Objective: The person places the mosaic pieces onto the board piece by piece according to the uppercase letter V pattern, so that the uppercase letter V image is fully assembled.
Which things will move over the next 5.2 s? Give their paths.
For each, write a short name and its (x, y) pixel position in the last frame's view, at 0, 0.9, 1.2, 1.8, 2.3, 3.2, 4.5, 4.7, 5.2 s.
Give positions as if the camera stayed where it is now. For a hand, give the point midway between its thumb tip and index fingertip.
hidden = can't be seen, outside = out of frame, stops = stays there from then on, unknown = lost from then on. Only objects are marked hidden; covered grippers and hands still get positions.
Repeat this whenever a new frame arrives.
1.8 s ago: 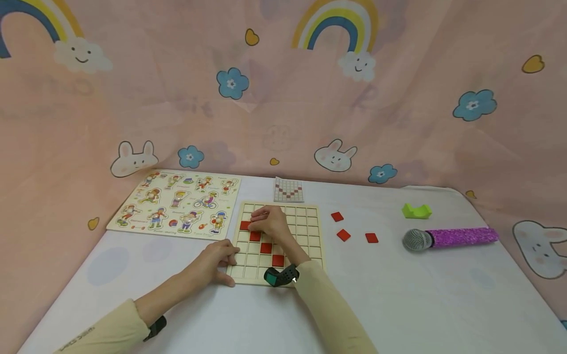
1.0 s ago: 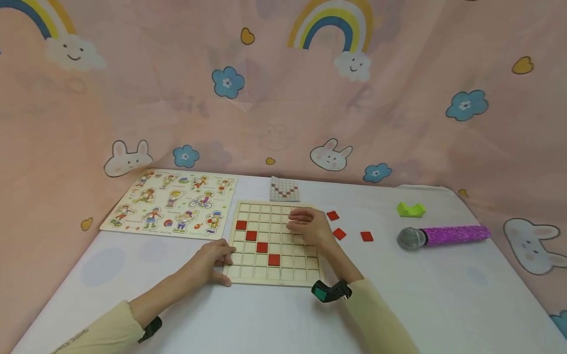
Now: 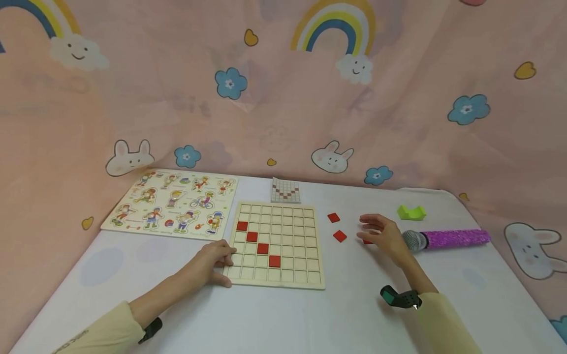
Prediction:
red square mosaic tile: hidden hidden (359, 262) (360, 260) (360, 260) (359, 261) (356, 252) (351, 251) (340, 248)
right hand: (367, 224) (359, 245) (367, 253) (369, 257) (372, 258) (372, 258) (368, 249) (363, 249) (353, 245)

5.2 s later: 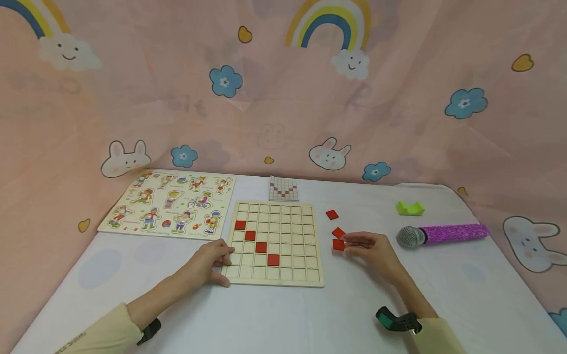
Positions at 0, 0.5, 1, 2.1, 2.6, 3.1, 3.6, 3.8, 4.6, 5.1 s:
red square mosaic tile: (338, 245) (325, 243) (310, 243) (293, 247) (290, 248) stops
right hand: (351, 242) (339, 241) (323, 240) (304, 244) (302, 245) (301, 245) (300, 244) (300, 244) (312, 242) (339, 236)

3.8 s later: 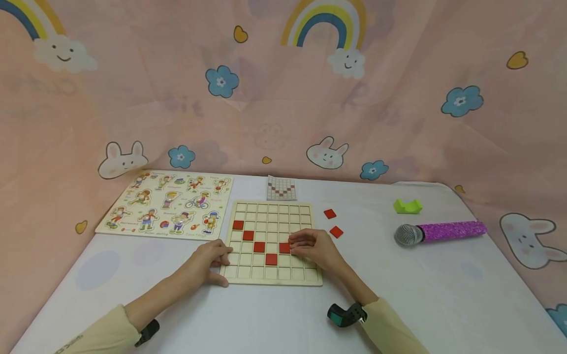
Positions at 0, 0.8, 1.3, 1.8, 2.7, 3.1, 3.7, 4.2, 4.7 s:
red square mosaic tile: (336, 232) (336, 232) (336, 232) (336, 232) (338, 232) (340, 234) (335, 236) (325, 236) (315, 237)
right hand: (298, 244) (310, 241) (337, 235) (352, 231) (351, 230) (353, 230) (349, 232) (340, 232) (328, 233)

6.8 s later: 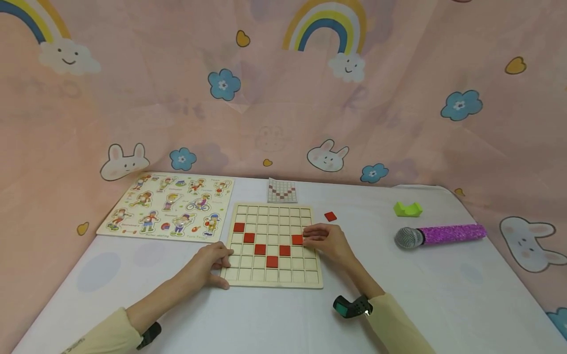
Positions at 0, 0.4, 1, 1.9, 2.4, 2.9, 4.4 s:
right hand: (311, 236) (312, 236) (311, 236) (319, 233) (339, 227) (344, 215) (342, 218)

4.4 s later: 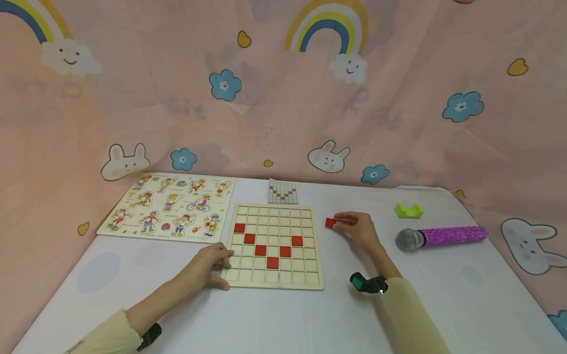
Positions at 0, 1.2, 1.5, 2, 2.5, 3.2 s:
red square mosaic tile: (330, 223) (321, 233) (318, 233) (316, 231) (314, 231) (310, 231)
right hand: (342, 219) (333, 231) (331, 230) (328, 227) (325, 228) (320, 228)

